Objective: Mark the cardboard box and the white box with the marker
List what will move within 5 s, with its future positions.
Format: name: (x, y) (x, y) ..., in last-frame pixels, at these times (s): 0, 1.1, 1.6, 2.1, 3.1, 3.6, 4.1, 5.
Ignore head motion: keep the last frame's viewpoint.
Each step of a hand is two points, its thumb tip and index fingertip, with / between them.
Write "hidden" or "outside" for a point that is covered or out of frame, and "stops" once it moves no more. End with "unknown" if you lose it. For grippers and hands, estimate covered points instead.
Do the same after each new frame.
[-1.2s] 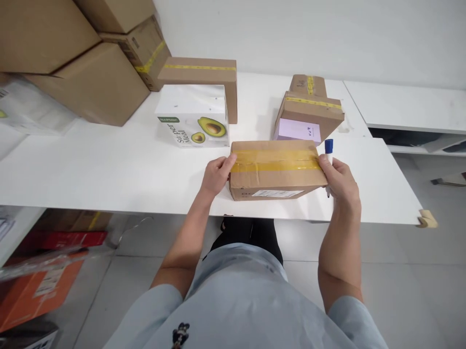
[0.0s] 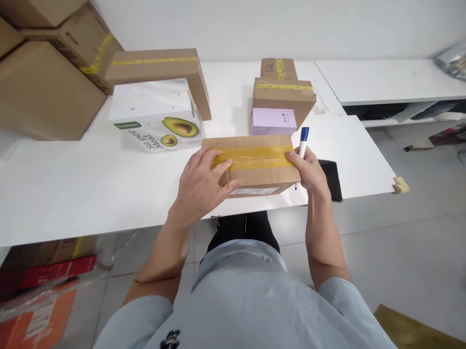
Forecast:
cardboard box with wide yellow tape and shipping label: (252, 165) (246, 165) (241, 164) (240, 164) (240, 163) (239, 163) stops
white marker with blue cap: (301, 153) hidden hidden hidden hidden (309, 159) (289, 165) (289, 165)
black smartphone: (331, 180) (331, 180) (331, 180) (331, 180) (331, 180) (331, 180) (328, 179) (298, 185)
right hand: (286, 151)/(294, 157) (332, 169)/(331, 163) (308, 170)/(308, 168) (302, 168)/(303, 174) (300, 170)/(299, 174) (294, 173)/(299, 173) (305, 170)/(320, 171) (280, 200)/(312, 183)

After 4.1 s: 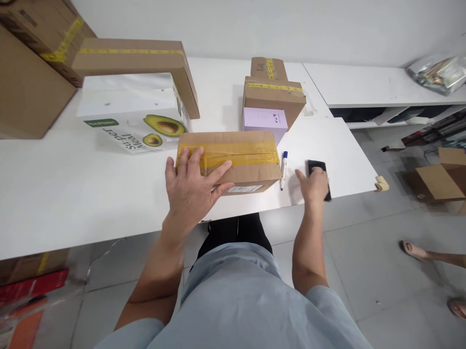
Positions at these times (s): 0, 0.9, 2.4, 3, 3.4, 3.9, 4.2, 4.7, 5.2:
cardboard box with wide yellow tape and shipping label: (229, 162) (228, 163) (228, 163) (228, 162) (229, 162) (229, 160) (230, 162) (225, 164) (272, 150)
white marker with blue cap: (283, 170) (283, 170) (283, 170) (283, 170) (283, 170) (283, 170) (283, 170) (300, 173) (319, 172)
black smartphone: (319, 179) (293, 189) (289, 183) (295, 179) (316, 164) (319, 168) (322, 174) stops
left hand: (233, 184)/(226, 161) (234, 181)/(226, 160) (233, 181)/(227, 160) (234, 181)/(226, 160) (234, 180)/(226, 160) (234, 181)/(226, 160) (233, 181)/(226, 159) (205, 190)/(172, 152) (241, 174)/(226, 140)
right hand: (296, 171)/(310, 171) (273, 202)/(305, 185) (270, 192)/(304, 174) (274, 189)/(307, 172) (296, 175)/(323, 166) (308, 169)/(326, 172) (287, 165)/(302, 160) (292, 172)/(291, 170) (293, 168)/(302, 162)

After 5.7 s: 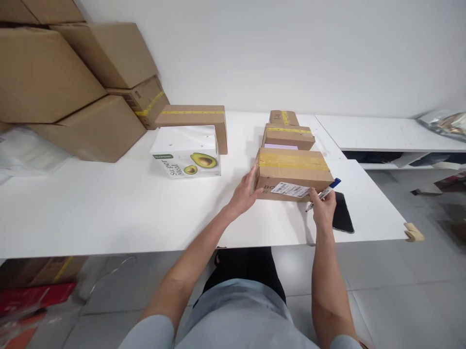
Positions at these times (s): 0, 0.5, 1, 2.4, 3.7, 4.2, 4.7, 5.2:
cardboard box with wide yellow tape and shipping label: (293, 174) (291, 176) (291, 176) (162, 171) stops
white box with avocado print: (187, 150) (189, 152) (199, 180) (272, 193) (272, 201) (273, 203) (273, 199) (266, 194)
white marker with blue cap: (324, 193) (288, 209) (235, 198) (301, 214) (329, 212) (329, 213) (328, 208) (306, 200)
left hand: (262, 188)/(256, 166) (166, 144)/(164, 147) (166, 183)/(170, 177) (150, 173)/(149, 152) (244, 221)/(238, 202) (249, 203)/(233, 183) (248, 198)/(238, 166) (246, 192)/(238, 181)
right hand: (311, 188)/(319, 188) (278, 204)/(276, 209) (222, 208)/(233, 180) (289, 215)/(294, 198) (309, 206)/(308, 197) (310, 204)/(312, 201) (307, 199)/(310, 197) (292, 197)/(299, 195)

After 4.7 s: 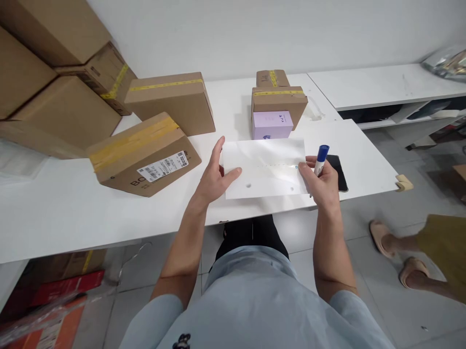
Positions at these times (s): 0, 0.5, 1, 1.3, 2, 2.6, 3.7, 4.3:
white box with avocado print: (265, 169) (257, 165) (265, 165) (263, 160) (261, 154) stops
white marker with blue cap: (319, 167) (295, 163) (299, 160) (351, 174) (310, 172) (303, 163) (308, 163) (291, 177)
black smartphone: (338, 174) (338, 174) (338, 174) (338, 174) (338, 174) (338, 174) (338, 174) (330, 168)
left hand: (239, 172)/(224, 139) (236, 165)/(226, 156) (261, 201)/(263, 179) (265, 188)/(269, 178) (267, 182)/(268, 173) stops
right hand: (299, 164)/(302, 162) (284, 164)/(291, 162) (288, 156)/(289, 158) (394, 151)/(350, 157) (305, 166)/(295, 166) (286, 166)/(283, 172) (307, 165)/(311, 168) (318, 169)/(341, 169)

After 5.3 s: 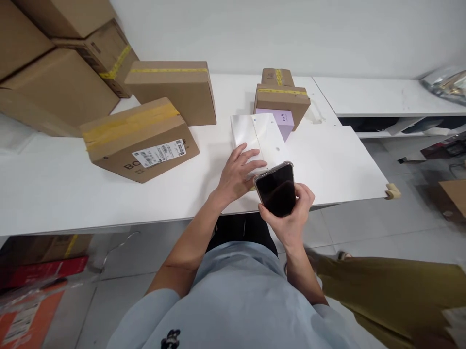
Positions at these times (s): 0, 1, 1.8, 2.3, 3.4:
white box with avocado print: (259, 147) (258, 145) (258, 147) (260, 148) (236, 151)
black smartphone: (277, 190) (272, 185) (286, 177) (325, 159) (324, 162)
left hand: (259, 173)/(264, 165) (259, 173)/(264, 164) (263, 174)/(264, 165) (258, 173)/(261, 163) (250, 188)/(250, 168)
right hand: (262, 202)/(290, 184) (259, 198)/(290, 178) (270, 190)/(301, 173) (312, 164)/(331, 160) (264, 173)/(284, 150)

